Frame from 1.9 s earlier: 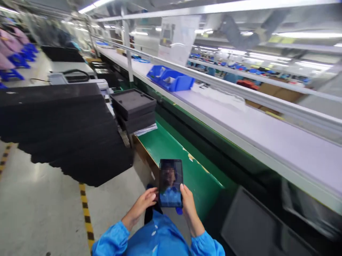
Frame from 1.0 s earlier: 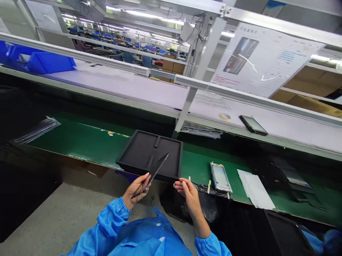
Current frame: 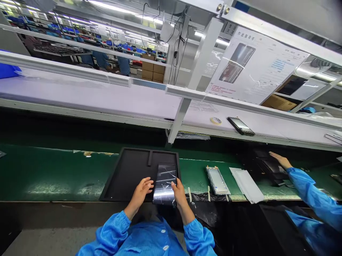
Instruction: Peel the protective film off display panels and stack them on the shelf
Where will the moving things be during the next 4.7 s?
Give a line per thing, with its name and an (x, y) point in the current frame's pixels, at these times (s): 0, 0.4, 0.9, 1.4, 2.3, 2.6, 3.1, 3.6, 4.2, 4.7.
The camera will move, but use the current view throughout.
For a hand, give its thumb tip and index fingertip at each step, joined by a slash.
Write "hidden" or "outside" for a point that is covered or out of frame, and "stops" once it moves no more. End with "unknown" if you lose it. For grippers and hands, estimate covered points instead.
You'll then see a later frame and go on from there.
black glossy display panel: (164, 188) (162, 176) (164, 176) (163, 175) (163, 175) (161, 175) stops
framed clear glass panel: (217, 180) (217, 180) (217, 180) (217, 180) (217, 180) (217, 180) (217, 180) (217, 180) (219, 182) (216, 190)
left hand: (151, 183)/(151, 179) (148, 180)/(149, 178) (154, 157)/(154, 155) (155, 153)/(155, 154) (159, 179)/(161, 172) (157, 181)/(161, 174) (165, 188)/(169, 180) (217, 226)/(216, 220) (220, 222)/(218, 217) (222, 192)/(218, 190)

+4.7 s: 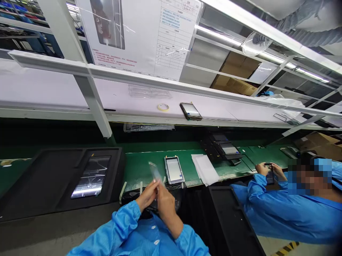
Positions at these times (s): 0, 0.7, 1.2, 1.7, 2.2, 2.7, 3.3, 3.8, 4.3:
framed clear glass panel: (158, 179) (144, 187) (145, 197) (141, 206) (143, 208) (136, 211) (119, 195) (126, 202) (133, 209)
clear protective film: hidden (144, 185) (144, 195) (178, 173) (156, 186) (143, 214) (153, 213) (163, 202) hidden
left hand: (158, 181)/(159, 178) (136, 186)/(144, 182) (136, 190)/(147, 194) (132, 217)/(141, 203) (134, 219)/(143, 205) (127, 217)/(129, 214) (120, 201)/(125, 201) unknown
right hand: (160, 194)/(159, 184) (136, 212)/(136, 202) (144, 201)/(144, 204) (196, 174)/(198, 173) (164, 182)/(166, 187) (147, 219)/(147, 209) (163, 217)/(163, 220) (163, 197)/(164, 198) (171, 196)/(169, 196)

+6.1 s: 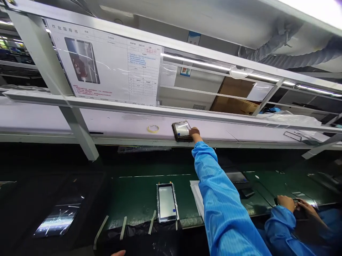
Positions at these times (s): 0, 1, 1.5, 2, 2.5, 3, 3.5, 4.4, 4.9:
framed clear glass panel: (167, 202) (167, 202) (167, 202) (167, 202) (167, 202) (164, 199) (165, 189) (116, 221) (115, 233)
clear protective film: hidden hidden hidden hidden hidden hidden hidden (116, 218) (115, 230)

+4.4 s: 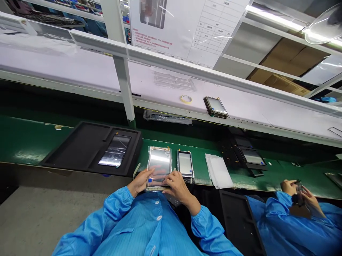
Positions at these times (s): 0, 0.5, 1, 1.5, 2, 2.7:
framed clear glass panel: (159, 168) (159, 175) (158, 176) (158, 182) (158, 184) (154, 188)
clear protective film: (159, 166) (159, 174) (159, 174) (160, 175) (200, 163) hidden
left hand: (156, 168)/(161, 166) (155, 173)/(158, 175) (155, 173)/(160, 172) (153, 196)/(161, 176) (152, 185)/(158, 181) (147, 190)/(150, 189)
right hand: (162, 194)/(163, 184) (156, 193)/(158, 189) (153, 195)/(154, 194) (165, 172)/(166, 173) (201, 168)/(200, 166) (164, 182)/(167, 186)

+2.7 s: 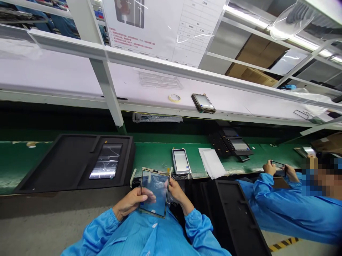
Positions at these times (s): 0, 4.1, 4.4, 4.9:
framed clear glass panel: (154, 192) (162, 183) stops
left hand: (147, 197)/(151, 194) (163, 184)/(161, 182) stops
right hand: (163, 184)/(167, 187) (179, 194)/(179, 194) (176, 193)/(174, 193) (183, 188)/(179, 185)

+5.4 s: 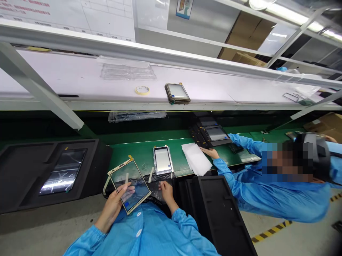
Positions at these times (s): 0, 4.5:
framed clear glass panel: (129, 186) outside
left hand: (128, 186)/(130, 184) outside
right hand: (162, 183)/(158, 184) outside

